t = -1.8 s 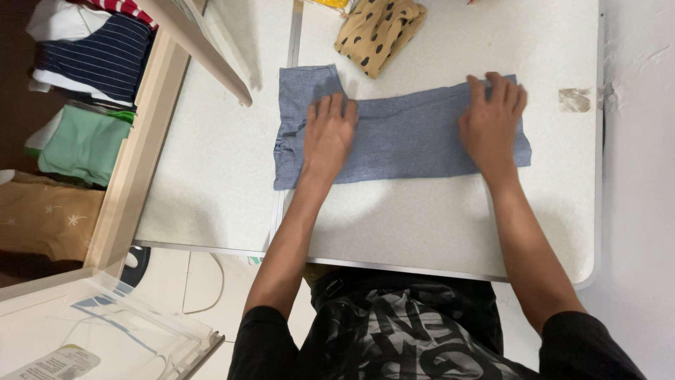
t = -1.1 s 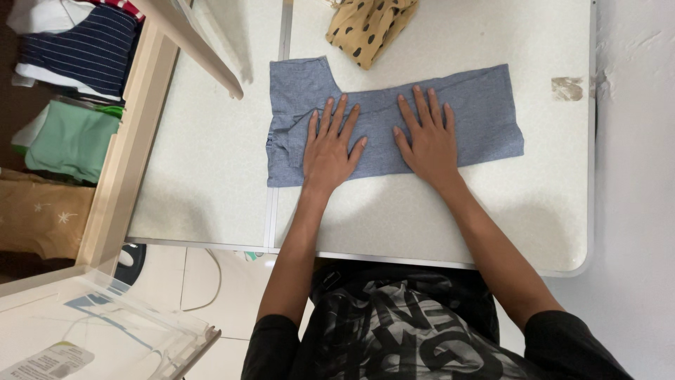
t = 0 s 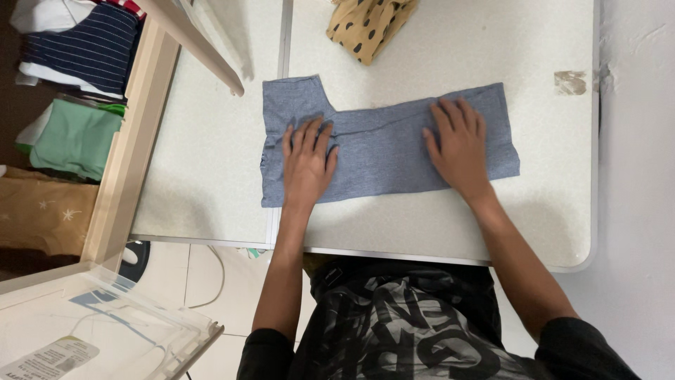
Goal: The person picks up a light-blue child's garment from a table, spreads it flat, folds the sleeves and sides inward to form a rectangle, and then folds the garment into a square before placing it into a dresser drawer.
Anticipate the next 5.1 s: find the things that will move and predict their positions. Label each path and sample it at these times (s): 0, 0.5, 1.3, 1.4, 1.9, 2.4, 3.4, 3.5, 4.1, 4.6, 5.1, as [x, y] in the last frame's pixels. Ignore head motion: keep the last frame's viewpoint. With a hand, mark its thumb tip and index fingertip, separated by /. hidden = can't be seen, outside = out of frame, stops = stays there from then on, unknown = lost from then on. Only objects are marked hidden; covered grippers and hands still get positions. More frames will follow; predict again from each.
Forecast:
light-blue child's shirt: [385, 151] [389, 148] [389, 140] [390, 139] [384, 139] [378, 141] [387, 143] [389, 142] [383, 144] [373, 145] [368, 147]
left hand: [336, 149]/[328, 126] [333, 141]/[326, 136] [339, 119]/[335, 112] [339, 118]/[335, 112] [338, 115]/[334, 108] [358, 122]/[357, 104] [381, 154]/[369, 115] [381, 155]/[370, 115] [369, 149]/[367, 115] [360, 155]/[360, 124] [333, 158]/[329, 126]
right hand: [425, 132]/[433, 107] [464, 116]/[472, 113] [482, 96]/[471, 91] [483, 95]/[471, 91] [407, 126]/[408, 106] [380, 143]/[375, 116] [410, 138]/[423, 102] [428, 130]/[442, 95] [399, 129]/[404, 99] [379, 138]/[384, 106] [378, 139]/[382, 106]

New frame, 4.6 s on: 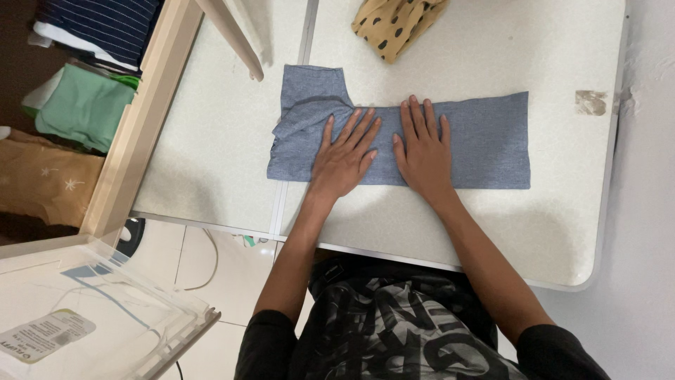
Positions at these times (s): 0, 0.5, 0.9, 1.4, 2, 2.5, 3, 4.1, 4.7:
light-blue child's shirt: [390, 144] [385, 145] [391, 151] [405, 152] stops
left hand: [377, 152]/[379, 120] [349, 152]/[348, 120] [356, 163]/[353, 132] [309, 141]/[288, 124] [305, 107]/[298, 100] [299, 102]/[299, 94] [298, 105]/[300, 89] [288, 113]/[295, 88] [292, 109]/[295, 86]
right hand: [397, 137]/[406, 104] [396, 138]/[404, 105] [404, 144]/[413, 111] [349, 113]/[348, 99] [340, 106]/[344, 97] [348, 102]/[344, 92] [347, 87]/[344, 82] [348, 88]/[343, 84] [348, 80]/[343, 74]

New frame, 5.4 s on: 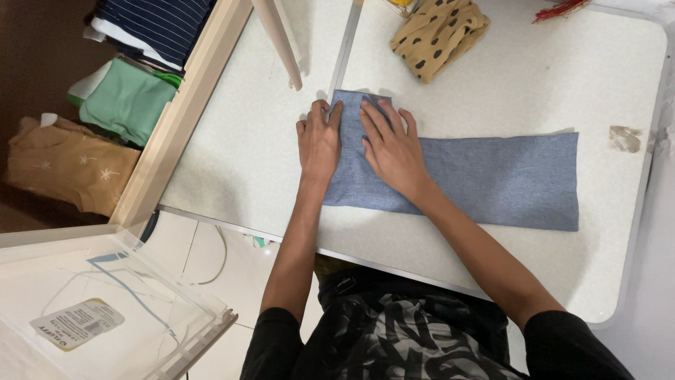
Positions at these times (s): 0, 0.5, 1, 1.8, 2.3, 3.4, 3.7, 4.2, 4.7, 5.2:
light-blue child's shirt: [443, 176] [440, 177] [439, 179] [436, 177] [427, 174] [426, 175] [428, 176] [426, 176] [432, 176] [445, 177]
left hand: [327, 129]/[335, 102] [369, 150]/[361, 126] [347, 161]/[342, 132] [405, 175]/[400, 144] [406, 182]/[395, 140] [383, 176]/[390, 141] [374, 176]/[374, 146] [365, 176]/[361, 142] [377, 179]/[370, 145] [352, 129]/[345, 105]
right hand: [365, 140]/[365, 111] [371, 141]/[373, 113] [369, 142]/[371, 111] [419, 163]/[423, 135] [428, 161]/[442, 126] [397, 163]/[397, 135] [398, 164]/[398, 136] [397, 167]/[400, 135] [426, 162]/[432, 130] [415, 141]/[418, 118]

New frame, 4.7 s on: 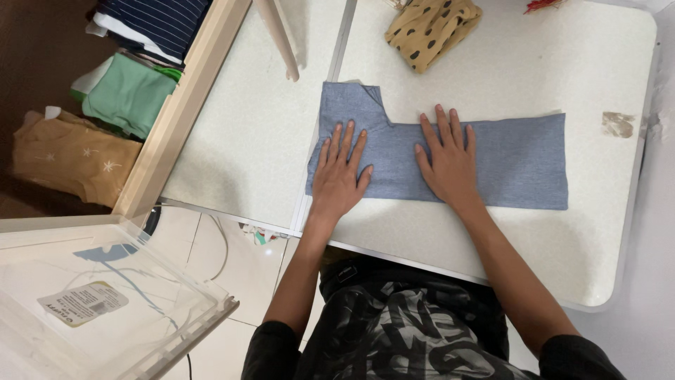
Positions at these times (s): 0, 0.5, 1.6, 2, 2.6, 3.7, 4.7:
light-blue child's shirt: [424, 161] [437, 161] [439, 162] [448, 165] [449, 169] [445, 158] [445, 159]
left hand: [371, 166]/[364, 132] [345, 117]/[338, 94] [344, 116]/[345, 108] [352, 160]/[353, 150] [373, 167]/[366, 157] [386, 160]/[384, 124] [380, 158]/[384, 135]
right hand: [418, 148]/[423, 117] [407, 127]/[410, 104] [380, 117]/[381, 105] [390, 157]/[389, 145] [413, 157]/[410, 148] [406, 148]/[399, 133] [408, 146]/[405, 132]

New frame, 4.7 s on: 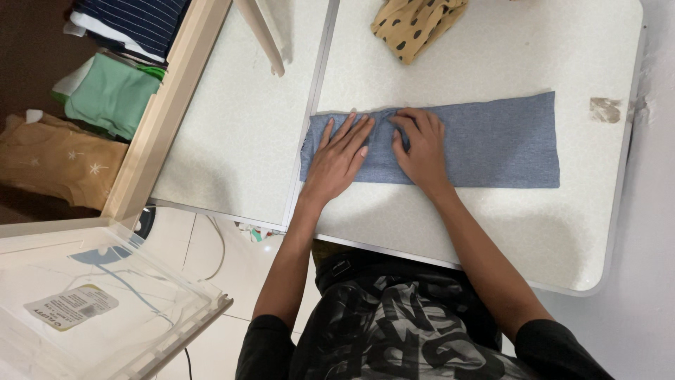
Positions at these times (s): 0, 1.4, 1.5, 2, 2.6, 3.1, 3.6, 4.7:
light-blue child's shirt: [432, 146] [434, 145] [432, 144] [431, 145] [432, 146] [433, 145] [433, 145] [447, 146]
left hand: [367, 146]/[371, 123] [353, 129]/[353, 111] [360, 134]/[356, 109] [357, 142]/[355, 109] [328, 145]/[314, 113] [371, 143]/[365, 112] [387, 155]/[375, 116] [450, 155]/[448, 118]
right hand: [396, 134]/[392, 120] [382, 147]/[365, 132] [383, 144]/[370, 133] [368, 136]/[366, 111] [368, 139]/[366, 111] [383, 132]/[380, 101] [387, 136]/[394, 105] [472, 137]/[479, 108]

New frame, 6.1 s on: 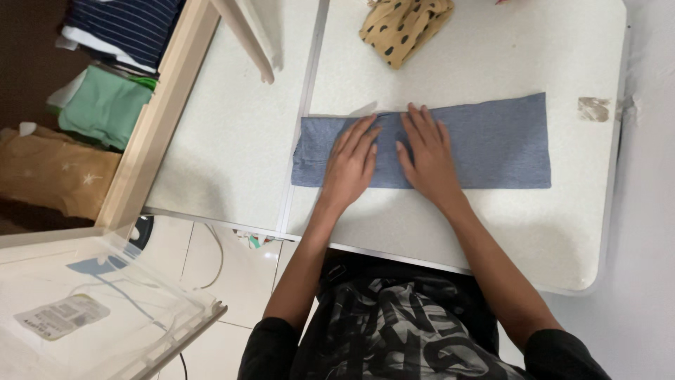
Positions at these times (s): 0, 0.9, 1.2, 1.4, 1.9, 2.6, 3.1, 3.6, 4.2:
light-blue child's shirt: [425, 148] [415, 151] [416, 151] [415, 151] [414, 152] [436, 145] [459, 140] [470, 145] [440, 136]
left hand: [372, 147]/[378, 126] [326, 154]/[319, 126] [305, 153]/[293, 128] [301, 148]/[289, 137] [306, 148]/[295, 142] [347, 126]/[347, 117] [395, 134]/[403, 126] [399, 121]/[392, 109] [370, 116]/[364, 103]
right hand: [400, 145]/[405, 115] [345, 158]/[345, 128] [347, 158]/[346, 127] [347, 159]/[345, 127] [347, 160]/[345, 142] [375, 121]/[361, 113] [450, 121]/[452, 95] [473, 126]/[478, 105] [396, 150]/[399, 126]

